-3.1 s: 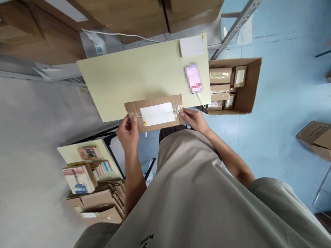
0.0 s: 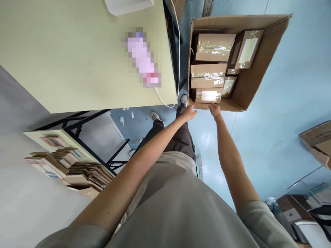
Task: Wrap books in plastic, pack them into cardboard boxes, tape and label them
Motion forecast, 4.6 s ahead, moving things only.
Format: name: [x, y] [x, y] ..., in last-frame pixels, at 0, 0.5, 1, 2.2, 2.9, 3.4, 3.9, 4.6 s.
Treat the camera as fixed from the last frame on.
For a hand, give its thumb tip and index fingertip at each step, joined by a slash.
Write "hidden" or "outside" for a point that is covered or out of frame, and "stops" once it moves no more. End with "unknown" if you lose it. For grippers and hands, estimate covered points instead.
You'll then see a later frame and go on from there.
cream book with red and blue cover art: [46, 166] [46, 166] [46, 166] [50, 167] [19, 166] [51, 149] [21, 159] outside
stack of books with green checkered cover: hidden hidden hidden [55, 157] [16, 155] [47, 142] [53, 151] [53, 151]
left hand: [196, 111]/[196, 107] [178, 127]/[181, 124] [31, 183]/[54, 157] [46, 178]/[56, 173] [25, 175]/[33, 171] unknown
right hand: [207, 104]/[207, 104] [190, 108]/[195, 115] [12, 187]/[59, 168] [33, 168]/[47, 155] outside/[10, 160] [38, 150]/[40, 145] [14, 158]/[18, 150] outside

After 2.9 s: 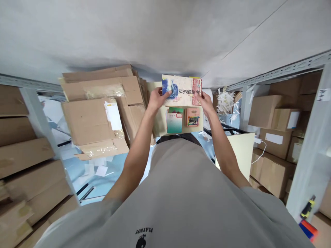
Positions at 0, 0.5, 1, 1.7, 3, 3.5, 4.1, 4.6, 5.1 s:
cream book with red and blue cover art: [182, 90] [176, 95] [185, 90] [239, 156] [252, 181] [258, 194] [262, 192] [261, 197] [263, 205]
stack of books with green checkered cover: [186, 78] [179, 83] [171, 86] stops
right hand: [194, 92]/[193, 92] [185, 96]/[187, 95] [193, 96]/[195, 94] [239, 167]/[236, 158] [258, 198]/[253, 187] [264, 205]/[254, 197] [263, 201]/[257, 189] [267, 209]/[257, 198] [269, 215]/[266, 210]

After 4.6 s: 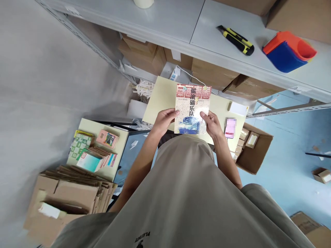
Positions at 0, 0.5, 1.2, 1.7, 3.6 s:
cream book with red and blue cover art: [192, 110] [189, 116] [184, 115] [183, 112] [163, 117]
left hand: [181, 111]/[179, 114] [176, 115]/[176, 114] [168, 114]/[171, 109] [174, 114]/[171, 118] [169, 121]/[171, 123]
right hand: [201, 112]/[197, 114] [199, 118]/[198, 116] [202, 114]/[195, 109] [196, 113]/[196, 121] [163, 122]/[163, 123]

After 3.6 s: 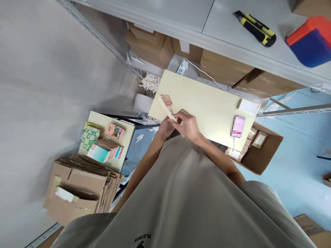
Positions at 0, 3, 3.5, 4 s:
cream book with red and blue cover art: [170, 112] hidden [171, 90] [171, 90]
translucent plastic wrap sheet: hidden [164, 109] [154, 108] [148, 99]
left hand: [176, 117]/[177, 119] [162, 112]/[164, 114] [155, 112]/[153, 112] [148, 108]/[147, 106]
right hand: [169, 118]/[170, 119] [167, 113]/[168, 115] [157, 110]/[157, 108] [147, 106]/[150, 109]

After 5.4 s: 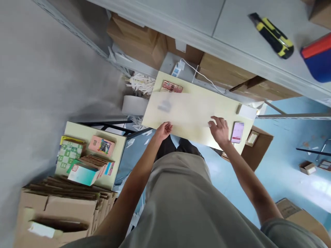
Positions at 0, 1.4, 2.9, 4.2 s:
cream book with red and blue cover art: [169, 97] [169, 97] [169, 97] [194, 87]
translucent plastic wrap sheet: [187, 110] [170, 111] [190, 118] [199, 119]
left hand: [169, 123]/[169, 122] [143, 105]/[143, 106] [165, 100]/[163, 94] [187, 84]/[184, 84]
right hand: [212, 123]/[208, 124] [202, 117]/[200, 121] [175, 115]/[174, 117] [188, 110]/[185, 113]

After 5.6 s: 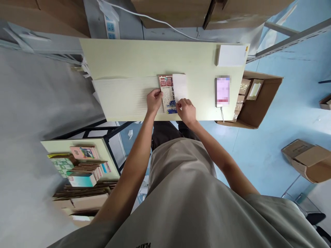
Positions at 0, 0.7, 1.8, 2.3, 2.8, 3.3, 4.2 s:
cream book with red and blue cover art: [172, 94] [174, 93] [165, 94] [148, 93] [150, 94] [152, 93] [149, 95]
translucent plastic wrap sheet: [140, 96] [138, 97] [122, 98] [119, 101] [124, 98] [130, 95] [104, 111]
left hand: [165, 90]/[163, 91] [174, 96]/[163, 87] [171, 112]/[171, 104] [151, 111]/[155, 112] unknown
right hand: [177, 102]/[178, 106] [179, 80]/[185, 84] [155, 100]/[156, 84] [142, 87]/[142, 77] [140, 85]/[140, 73] [158, 100]/[162, 94] unknown

